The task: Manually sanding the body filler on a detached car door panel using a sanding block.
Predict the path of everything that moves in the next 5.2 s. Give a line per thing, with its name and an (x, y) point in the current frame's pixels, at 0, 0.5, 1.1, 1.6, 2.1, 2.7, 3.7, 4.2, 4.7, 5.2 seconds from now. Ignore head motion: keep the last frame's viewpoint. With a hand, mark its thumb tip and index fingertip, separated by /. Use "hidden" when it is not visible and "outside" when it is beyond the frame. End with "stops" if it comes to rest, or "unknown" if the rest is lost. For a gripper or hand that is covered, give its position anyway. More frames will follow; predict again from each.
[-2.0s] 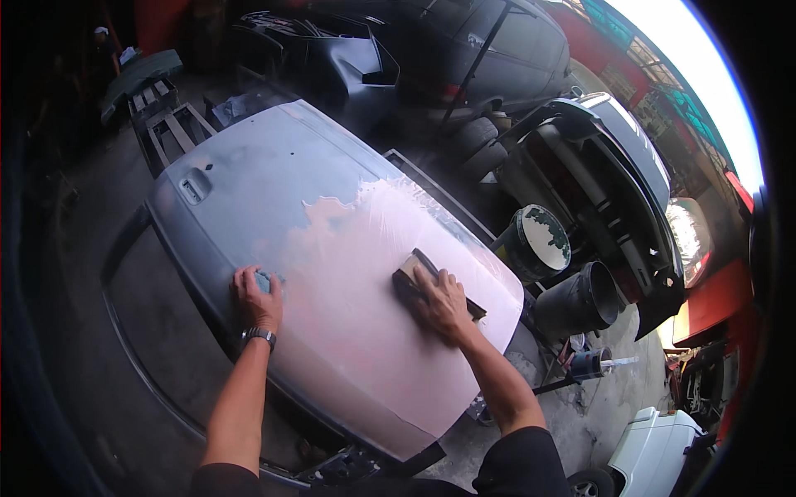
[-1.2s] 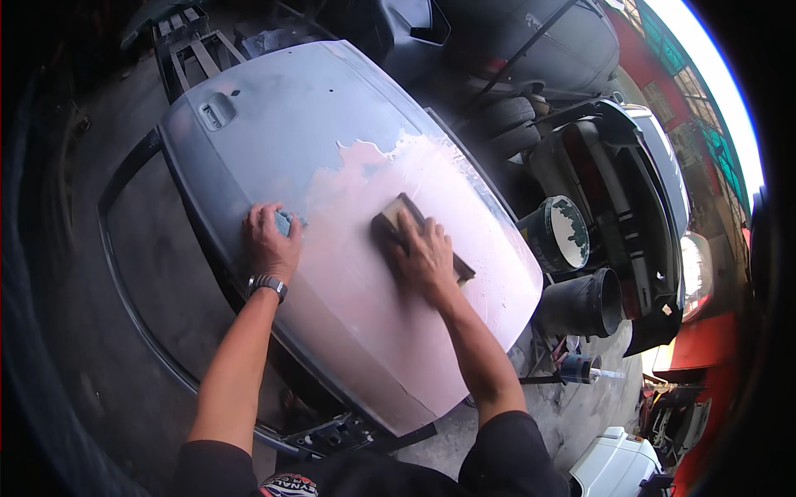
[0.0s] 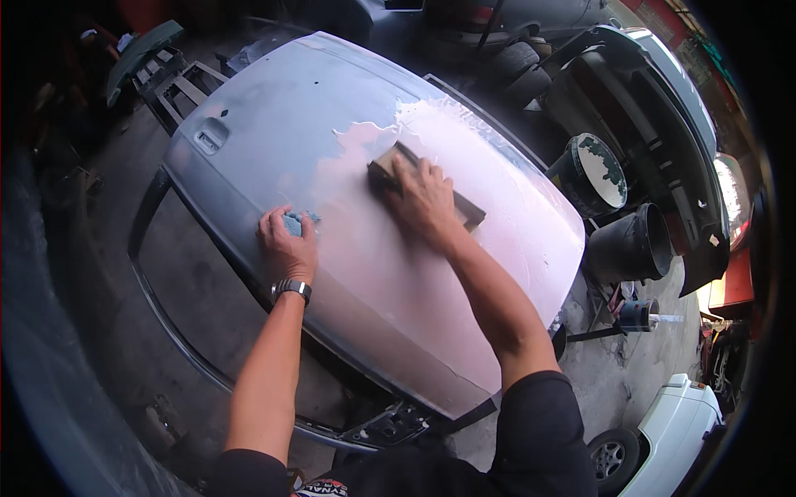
long sanding block: (427, 193) (426, 222) (457, 194) (437, 262) (460, 222) (476, 224) (462, 171) (450, 168) (425, 190) (422, 209)
right hand: (391, 196)/(401, 160) (400, 226)/(405, 186) (439, 202)/(439, 164) (415, 267)/(414, 227) (441, 232)/(441, 194) (458, 239)/(457, 198) (430, 178)/(440, 147) (417, 177)/(430, 146) (395, 198)/(407, 161) (401, 215)/(406, 173)

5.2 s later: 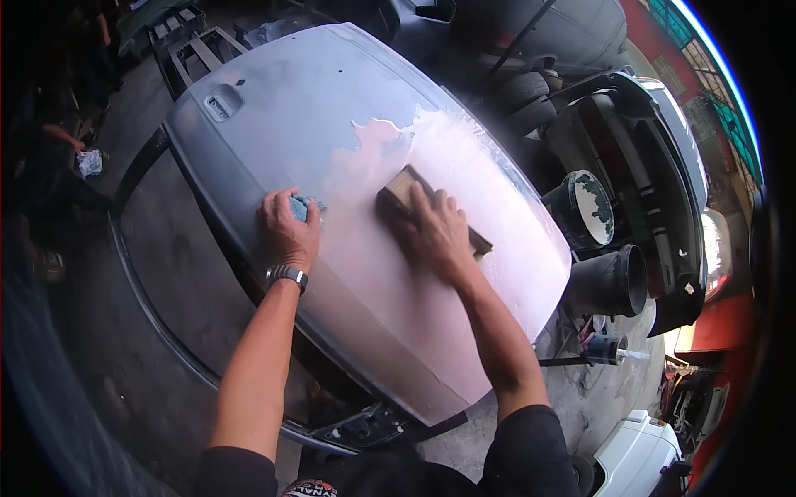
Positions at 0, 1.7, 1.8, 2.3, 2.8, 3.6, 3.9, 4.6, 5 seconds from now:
long sanding block: (434, 219) (469, 301) (469, 336) (537, 269) (540, 280) stops
left hand: (310, 203)/(297, 194) (316, 198)/(297, 188) (318, 195)/(293, 180) (464, 330)/(448, 282) (413, 154)/(371, 128) (498, 321)/(478, 284) (446, 238)/(411, 199) (475, 299)/(447, 263) (476, 297)/(456, 251)
right hand: (411, 221)/(425, 181) (462, 296)/(459, 263) (458, 335)/(449, 310) (519, 268)/(536, 245) stops

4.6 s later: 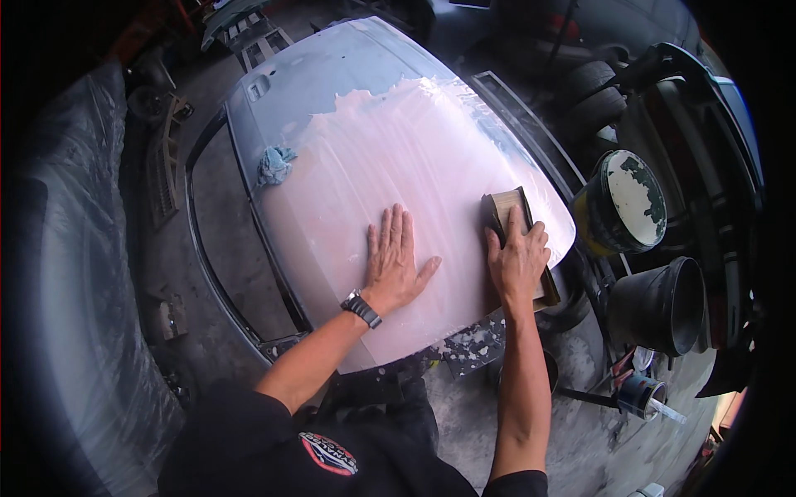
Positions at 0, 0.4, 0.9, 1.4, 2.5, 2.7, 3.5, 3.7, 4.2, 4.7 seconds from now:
long sanding block: (520, 250) (519, 252) (521, 251) (524, 247) (477, 464) (477, 469) (492, 446) (496, 440) (497, 447) (495, 468)
left hand: (434, 260)/(401, 213) (436, 258)/(415, 204) (370, 178)/(330, 155) (444, 339)/(414, 288) (440, 346)/(413, 293) (426, 341)/(403, 286) (391, 272)/(346, 241) (421, 331)/(377, 289) (420, 333)/(387, 280) (349, 177)/(303, 166)
right hand: (493, 235)/(520, 209) (493, 237)/(521, 212) (498, 236)/(522, 210) (500, 233)/(523, 207) (477, 451)/(486, 448) (475, 456)/(481, 459) (488, 435)/(494, 438) (493, 420)/(498, 423) (496, 429)/(500, 433) (494, 457)/(499, 462)

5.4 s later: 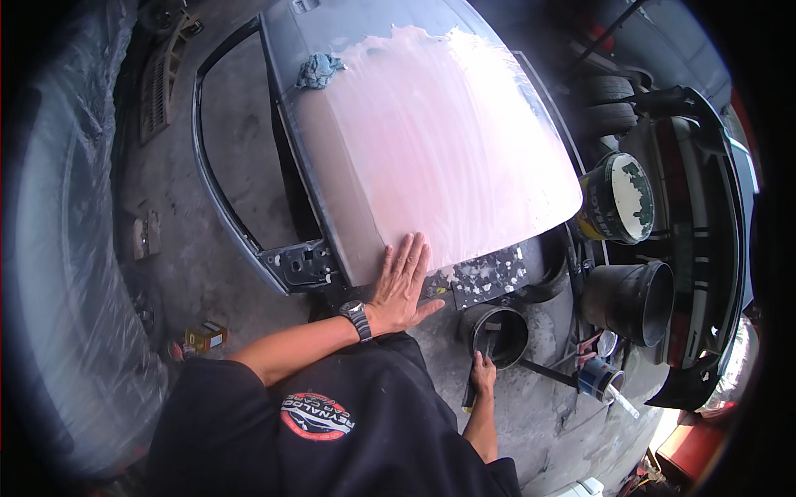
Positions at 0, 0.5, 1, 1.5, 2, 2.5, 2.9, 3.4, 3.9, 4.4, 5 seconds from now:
long sanding block: (478, 370) (456, 407) (455, 408) (448, 398) (445, 386) (444, 400) (456, 385) (450, 406) (449, 395) (443, 409) (490, 297)
left hand: (441, 299)/(422, 242) (511, 235)/(518, 183) (451, 92)/(426, 57) (464, 82)/(433, 50) (501, 216)/(495, 160) (415, 70)/(377, 48) unknown
right hand: (477, 355)/(480, 357) (458, 392)/(459, 398) (458, 393)/(457, 398) (446, 393)/(447, 395) (444, 374)/(445, 375) (440, 401)/(440, 403) (457, 370)/(457, 374) (449, 396)/(451, 400) (449, 378)/(448, 385) (449, 397)/(452, 398) (501, 278)/(526, 283)

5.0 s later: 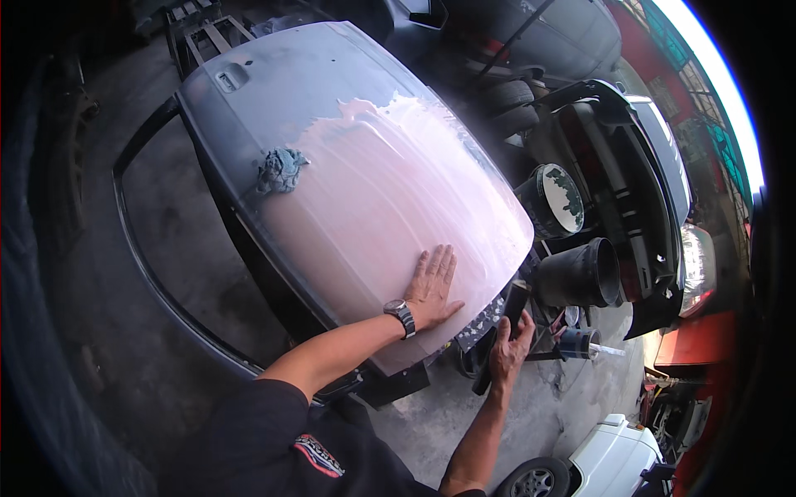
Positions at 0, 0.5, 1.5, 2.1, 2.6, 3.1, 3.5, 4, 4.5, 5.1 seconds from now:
long sanding block: (501, 338) (443, 265) (396, 224) (374, 240) (440, 214) (491, 227) (489, 226) (489, 226) (488, 224) (444, 208)
crumpled blue rag: (281, 170) (281, 170) (364, 151) (300, 130) stops
left hand: (459, 302)/(450, 256) (308, 185)/(294, 139) (367, 157)/(367, 144) (309, 141)/(302, 115) (313, 145)/(305, 119) stops
right hand: (501, 319)/(517, 313) (415, 272)/(443, 243) (375, 229)/(412, 214) (359, 255)/(395, 226) (418, 222)/(452, 216) (472, 220)/(500, 220) (416, 219)/(436, 212) (394, 197)/(418, 194) (467, 214)/(500, 212) (422, 217)/(453, 203)

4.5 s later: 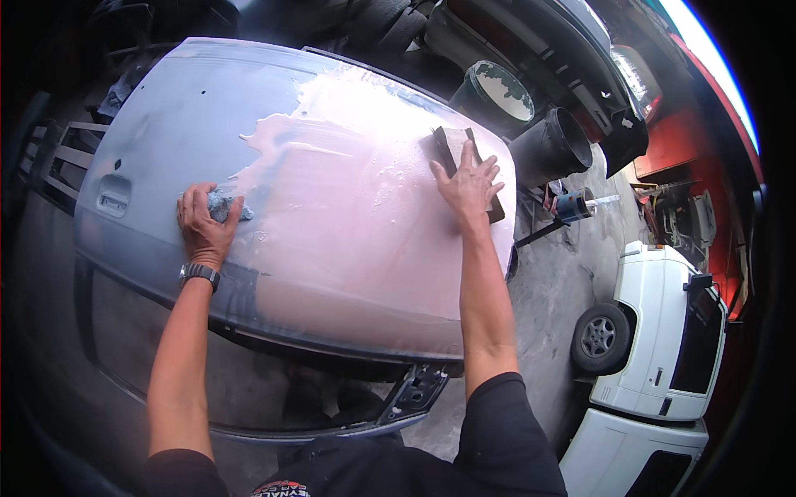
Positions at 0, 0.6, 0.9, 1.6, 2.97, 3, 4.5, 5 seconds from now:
long sanding block: (468, 175) (422, 188) (390, 216) (370, 254) (463, 435) (458, 437) (515, 379) (527, 323)
crumpled blue rag: (224, 206) (227, 205) (222, 206) (221, 208) (225, 225) stops
left hand: (236, 200)/(213, 189) (236, 199)/(214, 187) (232, 199)/(211, 187) (231, 202)/(208, 190) (309, 246)/(276, 206) (329, 252)/(296, 212) (413, 172)/(362, 154) (485, 231)/(444, 210)
right hand: (434, 169)/(463, 147) (396, 200)/(417, 168) (369, 238)/(388, 198) (361, 276)/(365, 229) (457, 424)/(471, 421) (453, 430)/(465, 429) (510, 374)/(512, 371) (519, 323)/(520, 317)

